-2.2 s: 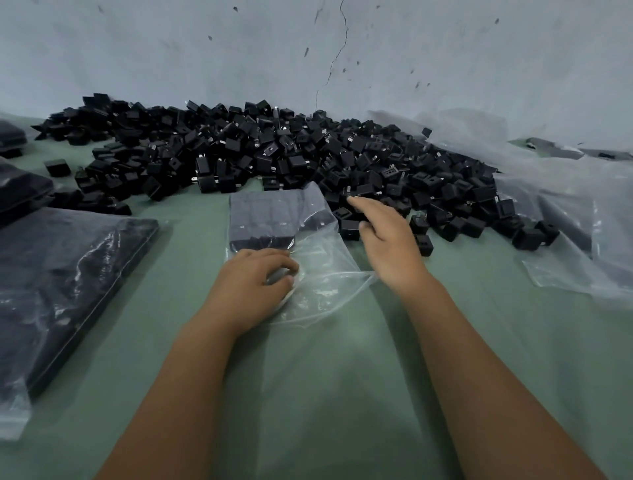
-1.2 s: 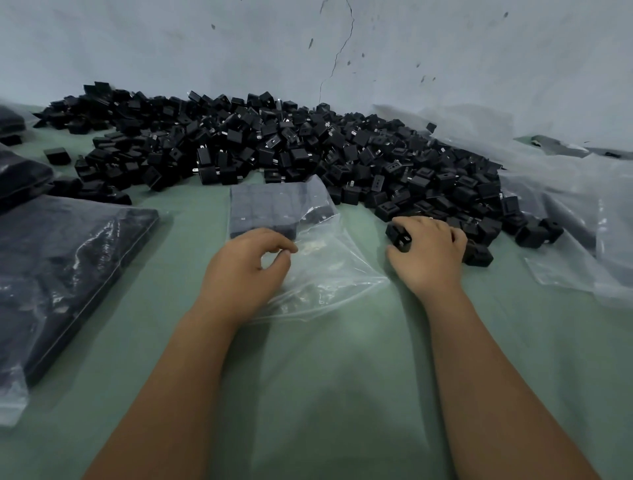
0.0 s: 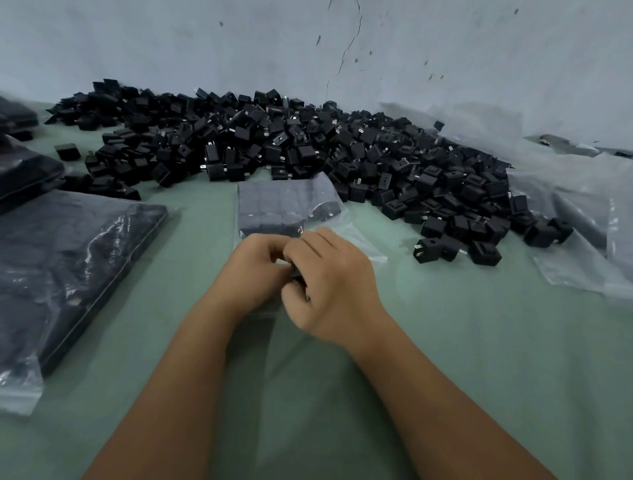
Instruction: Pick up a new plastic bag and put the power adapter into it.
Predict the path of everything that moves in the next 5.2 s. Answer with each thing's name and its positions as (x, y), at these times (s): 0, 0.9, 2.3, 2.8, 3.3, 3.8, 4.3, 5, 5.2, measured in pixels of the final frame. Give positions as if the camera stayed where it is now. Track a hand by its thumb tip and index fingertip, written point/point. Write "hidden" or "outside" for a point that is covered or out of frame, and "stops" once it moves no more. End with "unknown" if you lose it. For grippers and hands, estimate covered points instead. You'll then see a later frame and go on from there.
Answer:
clear zip plastic bag: (295, 226) (301, 242) (299, 247) (300, 247) (301, 245) (300, 241) (300, 240) (291, 230) (290, 227)
black power adapter: (427, 250) (427, 250) (427, 250) (427, 250) (427, 250) (427, 250) (413, 237) (320, 263) (311, 270)
left hand: (289, 270)/(306, 276) (312, 242)/(316, 230) (245, 211)/(260, 213) (247, 211)/(261, 214) (285, 236)/(300, 233) (291, 259)/(310, 249) (353, 297)/(354, 258) (321, 264)/(331, 273) (316, 256)/(328, 265)
right hand: (297, 276)/(294, 263) (320, 263)/(314, 270) (295, 248)/(314, 218) (301, 243)/(307, 223) (300, 254)/(304, 231) (360, 235)/(345, 228) (421, 244)/(415, 225) (324, 267)/(326, 248) (318, 271)/(318, 256)

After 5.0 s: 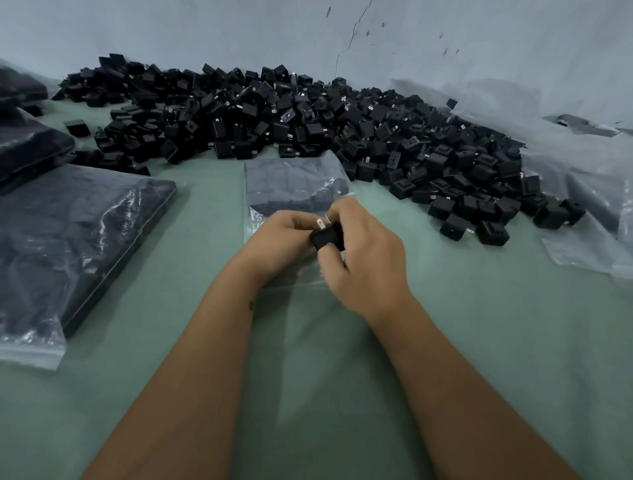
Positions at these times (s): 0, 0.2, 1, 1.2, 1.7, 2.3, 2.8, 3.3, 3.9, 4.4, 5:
clear zip plastic bag: (299, 206) (298, 202) (306, 214) (308, 216) (308, 221) (308, 220) (323, 227) (300, 221) (313, 231) (322, 238) (302, 200)
left hand: (328, 240)/(337, 249) (323, 231)/(334, 240) (327, 215)/(339, 199) (281, 169)/(309, 176) (234, 172)/(264, 177) (263, 179)/(280, 181) (327, 209)/(340, 194) (360, 207)/(354, 175) (364, 209)/(357, 167) (330, 183)/(333, 168) (300, 191)/(302, 162)
right hand: (331, 242)/(333, 223) (325, 245)/(325, 230) (304, 252)/(313, 244) (311, 243)/(325, 248) (325, 246)/(328, 266) (307, 236)/(310, 250) (385, 166)/(374, 170) (268, 145)/(263, 150) (352, 138)/(359, 145) (343, 172)/(339, 153) (320, 182)/(315, 162)

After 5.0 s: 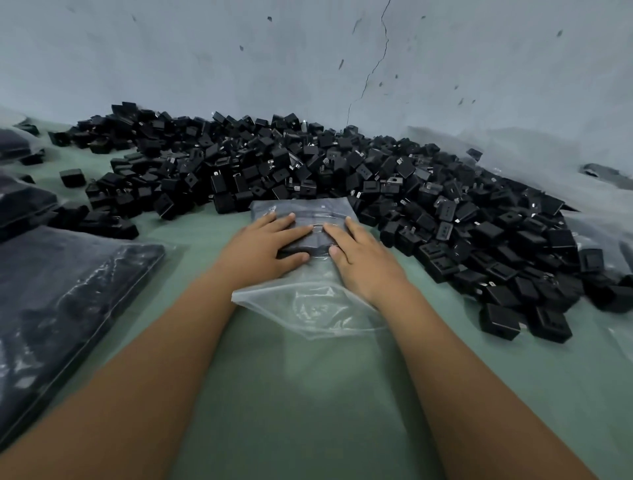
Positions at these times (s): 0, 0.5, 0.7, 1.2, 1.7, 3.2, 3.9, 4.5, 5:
clear zip plastic bag: (309, 265) (317, 275) (312, 275) (312, 276) (307, 266) (308, 279) (308, 279) (312, 282) (317, 291)
black power adapter: hidden hidden hidden (423, 301) (298, 315) (263, 299) (255, 291) hidden hidden
left hand: (307, 255)/(310, 221) (315, 291)/(329, 269) (321, 313)/(327, 289) (325, 334)/(334, 303) (279, 303)/(295, 296) (246, 288)/(229, 259) (239, 297)/(265, 270) (244, 273)/(254, 244) (318, 334)/(312, 259)
right hand: (330, 245)/(325, 221) (445, 284)/(441, 262) (452, 314)/(457, 285) (419, 310)/(415, 276) (277, 329)/(297, 291) (273, 324)/(273, 319) (272, 334)/(284, 349) (439, 301)/(482, 270) (394, 300)/(411, 269)

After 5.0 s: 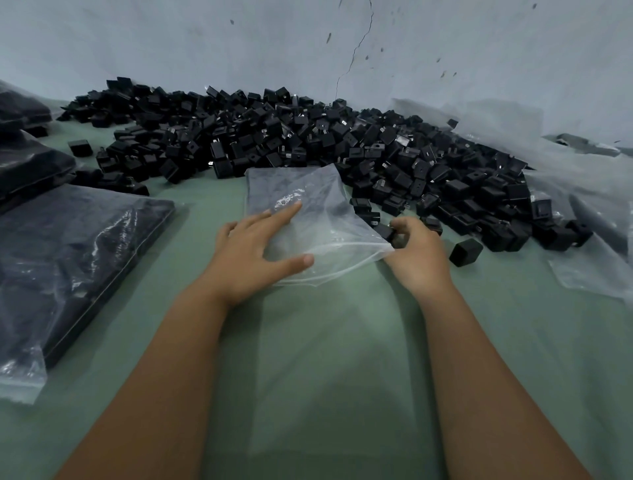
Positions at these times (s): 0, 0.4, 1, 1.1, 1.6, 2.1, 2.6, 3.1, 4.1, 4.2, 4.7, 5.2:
clear zip plastic bag: (307, 226) (298, 225) (301, 214) (302, 220) (301, 223) (302, 221) (298, 225) (304, 224) (302, 211) (301, 211) (303, 222) (302, 221)
black power adapter: (399, 239) (337, 222) (299, 249) (302, 249) (292, 260) (279, 229) hidden hidden hidden hidden hidden hidden
black power adapter: (466, 252) (466, 252) (466, 252) (466, 252) (466, 252) (466, 252) (466, 252) (414, 250) (303, 245) (304, 246) (308, 254) (305, 260)
left hand: (308, 256)/(302, 203) (295, 242)/(302, 215) (278, 223)/(296, 222) (256, 202)/(287, 219) (237, 212)/(250, 208) (247, 211)/(259, 206) (274, 234)/(281, 221) (302, 244)/(307, 230) (287, 211)/(285, 215) (287, 210)/(285, 214) (269, 192)/(281, 215) (230, 189)/(251, 196)
right hand: (374, 242)/(388, 218) (331, 220)/(332, 209) (294, 250)/(310, 247) (295, 244)/(310, 257) (285, 259)/(300, 282) (268, 254)/(259, 228) (331, 211)/(331, 233) (439, 250)/(435, 226) (313, 240)/(317, 241) (309, 246)/(307, 237) (308, 263)/(302, 259) (299, 259)/(307, 277)

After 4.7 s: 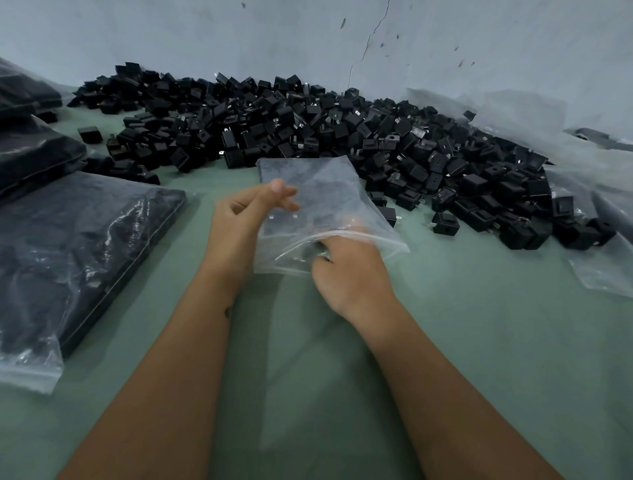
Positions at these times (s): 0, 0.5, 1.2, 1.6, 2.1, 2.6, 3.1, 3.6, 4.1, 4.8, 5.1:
clear zip plastic bag: (318, 215) (317, 214) (317, 217) (318, 217) (320, 217) (318, 217) (316, 216) (314, 203) (316, 215) stops
black power adapter: (387, 216) (387, 216) hidden hidden (386, 217) (386, 214) (383, 176) (334, 218) hidden hidden hidden
left hand: (286, 183)/(297, 207) (245, 179)/(265, 188) (311, 230)/(318, 237) (312, 234)/(319, 235) (312, 236)/(319, 234) (314, 227)/(323, 232) (329, 240)/(326, 215) (302, 206)/(304, 208) (249, 183)/(282, 199) (260, 189)/(284, 206) (257, 190)/(283, 203)
right hand: (322, 257)/(316, 253) (313, 252)/(320, 271) (392, 203)/(375, 196) (374, 212)/(366, 201) (394, 220)/(381, 217) (379, 222)/(369, 225) (379, 207)/(362, 190) (325, 235)/(324, 239) (324, 243)/(333, 259) (322, 245)/(330, 269) (326, 239)/(334, 241)

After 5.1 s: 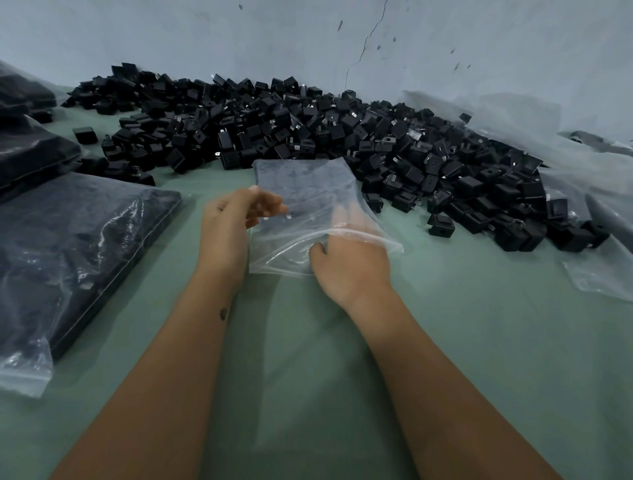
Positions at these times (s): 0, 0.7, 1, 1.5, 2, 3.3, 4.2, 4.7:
black power adapter: (440, 226) (440, 226) (440, 226) (440, 226) (440, 226) (388, 192) (324, 220) hidden
left hand: (253, 191)/(278, 205) (252, 194)/(276, 205) (256, 194)/(279, 204) (257, 192)/(279, 203) (304, 236)/(319, 223) (318, 240)/(321, 236) (307, 215)/(315, 209) (231, 180)/(263, 186)
right hand: (322, 241)/(330, 242) (328, 236)/(341, 257) (321, 244)/(327, 207) (316, 237)/(323, 205) (331, 240)/(339, 262) (388, 204)/(395, 184) (307, 250)/(305, 238) (318, 248)/(332, 249)

